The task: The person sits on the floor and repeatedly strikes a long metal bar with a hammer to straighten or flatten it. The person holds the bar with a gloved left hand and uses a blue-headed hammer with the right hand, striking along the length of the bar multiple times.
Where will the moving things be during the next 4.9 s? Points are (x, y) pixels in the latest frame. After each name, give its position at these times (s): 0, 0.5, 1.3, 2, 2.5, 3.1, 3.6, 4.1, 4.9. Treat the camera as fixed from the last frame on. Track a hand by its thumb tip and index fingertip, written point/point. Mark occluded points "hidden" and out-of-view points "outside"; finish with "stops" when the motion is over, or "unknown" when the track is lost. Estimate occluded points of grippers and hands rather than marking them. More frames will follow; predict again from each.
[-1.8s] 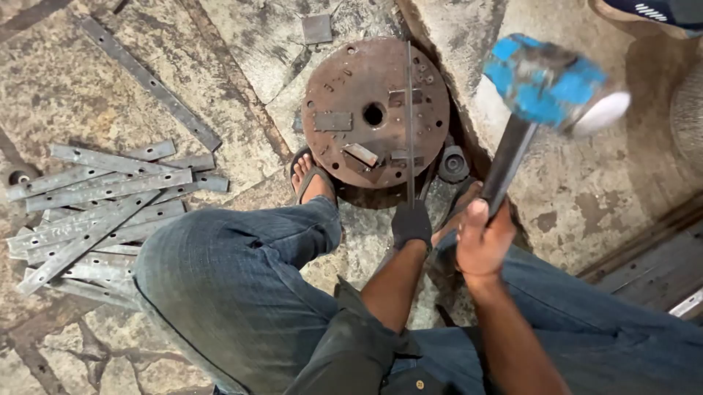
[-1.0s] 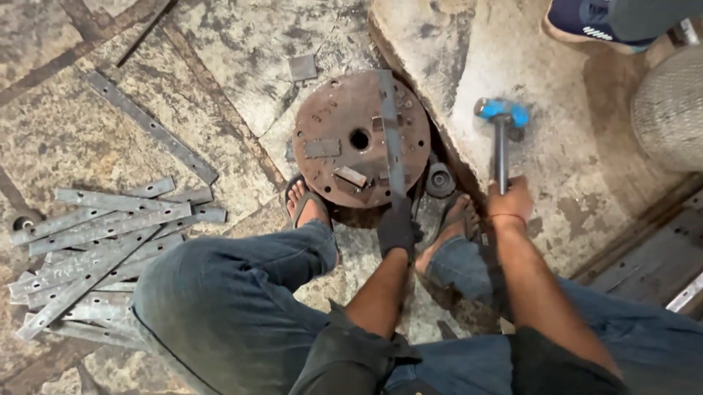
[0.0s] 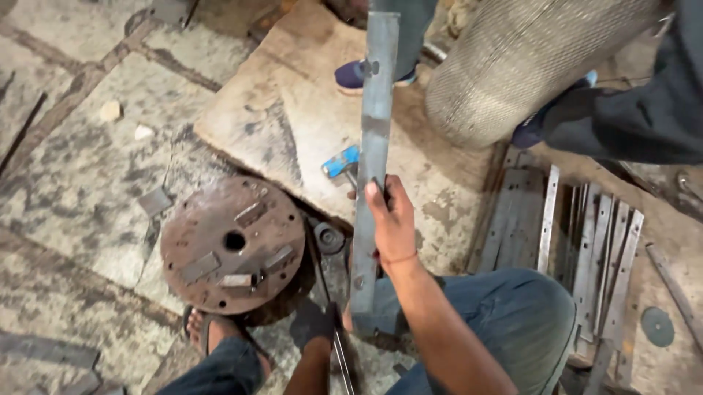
flat metal bar with holes: (372, 176) (351, 189) (344, 184) (341, 187) (324, 192) (311, 194) (310, 198) (310, 203) (312, 210)
narrow shiny straightedge bar: (331, 318) (332, 299) (310, 272) (318, 286) (285, 203) (296, 210) (295, 212) (295, 216) (290, 216)
left hand: (335, 304)/(310, 307) (341, 306)/(329, 308) (314, 281)/(313, 282) (315, 279)/(321, 287) (287, 214)/(281, 192) (292, 211)/(289, 192) (291, 210)/(286, 191) (289, 210)/(283, 192) (284, 217)/(280, 198)
right hand: (369, 185)/(366, 188) (352, 202)/(352, 206) (347, 194)/(342, 194) (341, 193)/(343, 195) (327, 204)/(328, 205) (315, 214)/(315, 211) (314, 214)/(315, 213) (314, 214)/(312, 211) (314, 219)/(313, 195)

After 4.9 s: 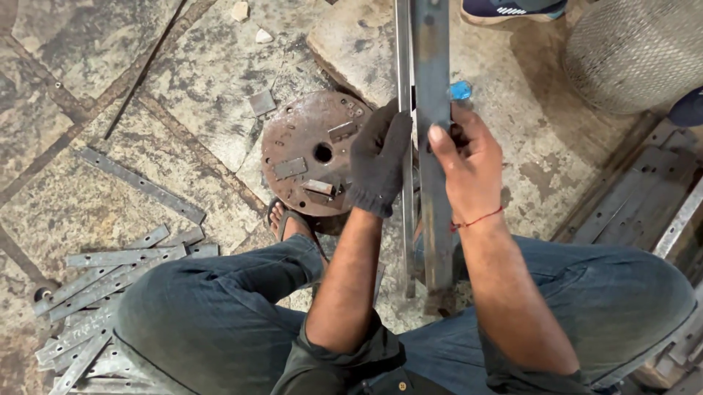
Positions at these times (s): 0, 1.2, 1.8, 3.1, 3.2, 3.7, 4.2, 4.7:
flat metal bar with holes: (434, 121) (435, 127) (438, 132) (416, 131) (415, 132) (438, 134) (442, 142) (441, 138)
narrow shiny straightedge bar: (405, 126) (412, 141) (414, 145) (408, 131) (409, 132) (426, 144) stops
left hand: (403, 121)/(404, 101) (408, 121)/(405, 101) (412, 126)/(409, 108) (404, 129)/(404, 104) (405, 129)/(407, 105) (419, 127)/(419, 99) (426, 126)/(423, 96) (426, 126)/(423, 97)
right hand: (434, 129)/(440, 106) (435, 131)/(445, 102) (437, 133)/(449, 106) (414, 147)/(423, 107) (415, 146)/(423, 106) (440, 135)/(446, 102) stops

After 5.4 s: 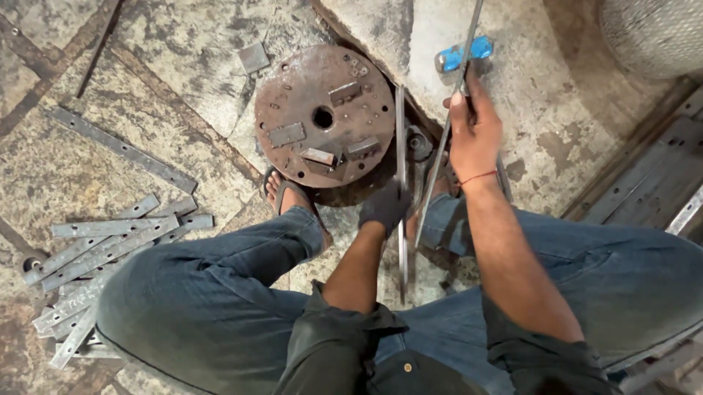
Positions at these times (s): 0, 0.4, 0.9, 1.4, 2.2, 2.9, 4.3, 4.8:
blue-headed hammer: (470, 68) (470, 68) (465, 73) (461, 20) (431, 29) (429, 57) outside outside
flat metal bar with holes: (450, 115) (427, 101) (413, 98) (424, 73) (427, 78) (430, 89) (425, 73) (431, 53)
narrow shiny straightedge bar: (402, 192) (388, 212) (415, 148) stops
left hand: (410, 193)/(399, 192) (400, 178)/(392, 184) (409, 149)/(413, 165) (419, 135)/(425, 155) (425, 101)/(431, 127) (432, 111)/(431, 118) (419, 141)/(427, 169) (428, 128)/(428, 142)
right hand: (454, 97)/(471, 69) (422, 108)/(435, 84) (462, 130)/(492, 105) (478, 97)/(482, 110) (453, 98)/(466, 108) (446, 129)/(456, 143) (446, 44)/(455, 66) (473, 71)/(478, 95)

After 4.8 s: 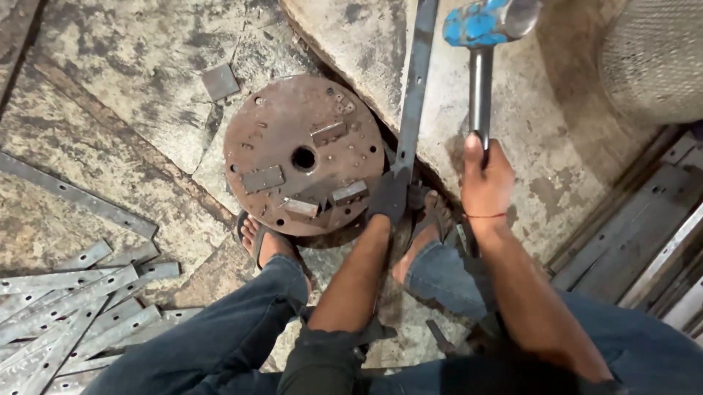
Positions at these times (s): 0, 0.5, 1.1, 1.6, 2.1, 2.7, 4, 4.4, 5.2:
blue-headed hammer: (480, 104) (440, 136) (428, 146) (441, 118) (440, 84) (436, 74) (494, 175) stops
flat metal bar with holes: (415, 88) (410, 109) (410, 112) (416, 114) (415, 125) (412, 129) (451, 151) (495, 173) (404, 191)
narrow shiny straightedge bar: (394, 191) (394, 191) (394, 191) (394, 191) (394, 191) (394, 191) (374, 251) (382, 251) (380, 167)
left hand: (409, 169)/(407, 180) (412, 147)/(409, 169) (415, 151)/(413, 170) (416, 168)/(418, 197) (419, 202)/(418, 227) (416, 206)/(418, 231) (393, 248)/(372, 243) (388, 252)/(377, 248) (372, 185)/(361, 136)
right hand: (471, 139)/(471, 158) (437, 167)/(446, 174) (427, 174)/(439, 186) (435, 145)/(445, 155) (435, 109)/(440, 126) (436, 92)/(440, 120) (465, 151)/(436, 150) (498, 223)/(477, 164) (412, 262)/(409, 207)

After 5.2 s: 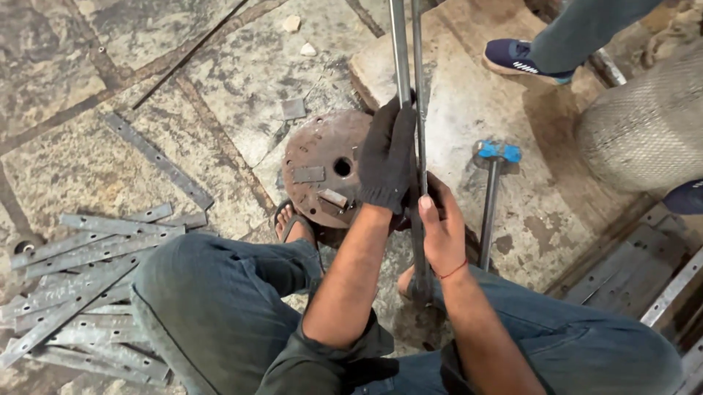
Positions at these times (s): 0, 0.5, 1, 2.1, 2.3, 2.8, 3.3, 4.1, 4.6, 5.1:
flat metal bar with holes: (422, 154) (436, 152) (428, 161) (423, 157) (439, 147) (428, 149) (429, 149) (433, 152) stops
narrow shiny straightedge bar: (409, 132) (425, 147) (420, 156) (418, 143) (411, 142) (411, 143) (418, 144) (425, 147) (428, 149) (424, 154)
left hand: (406, 116)/(402, 98) (420, 116)/(414, 93) (410, 122)/(407, 101) (412, 119)/(404, 98) (405, 119)/(398, 93) (408, 124)/(406, 102) (416, 128)/(409, 106) (420, 129)/(416, 103) (423, 131)/(419, 107) (417, 133)/(416, 107)
right hand: (424, 199)/(424, 174) (441, 194)/(428, 178) (438, 194)/(428, 179) (418, 201)/(425, 171) (426, 194)/(442, 166) (438, 187)/(438, 174) (422, 194)/(427, 176) (441, 191)/(428, 176) (442, 192)/(429, 178) (437, 192)/(425, 182)

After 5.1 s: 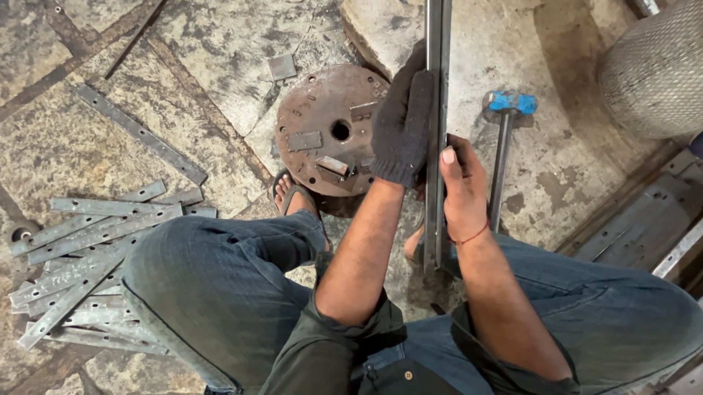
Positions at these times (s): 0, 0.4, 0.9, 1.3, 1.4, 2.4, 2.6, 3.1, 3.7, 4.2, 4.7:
blue-headed hammer: (502, 154) (502, 154) (502, 154) (502, 154) (502, 154) (502, 154) (502, 154) (502, 154) (502, 154) (505, 139) (505, 49)
flat metal bar with holes: (444, 110) (445, 111) (444, 106) (444, 106) (444, 107) (445, 110) (445, 111) (495, 125) (461, 126) (450, 112) (446, 103)
narrow shiny straightedge bar: (433, 108) (433, 111) (432, 106) (434, 106) (435, 107) (433, 110) (430, 111) (412, 204) (419, 227) (408, 233) (408, 233)
left hand: (424, 82)/(423, 49) (427, 82)/(426, 51) (427, 83)/(425, 54) (429, 81)/(426, 53) (429, 80)/(425, 52) (435, 82)/(427, 53) (437, 93)/(422, 63) (419, 199)/(408, 190) (426, 177)/(446, 194) (430, 166)/(425, 179) (425, 155)/(421, 173)
right hand: (447, 151)/(433, 140) (449, 152)/(435, 142) (446, 152)/(436, 144) (446, 152)/(436, 144) (445, 153)/(435, 143) (446, 153)/(435, 146) (442, 150)/(444, 142) (482, 140)/(489, 138) (449, 139)/(466, 140) (490, 159)/(513, 157) (492, 78)/(483, 90)

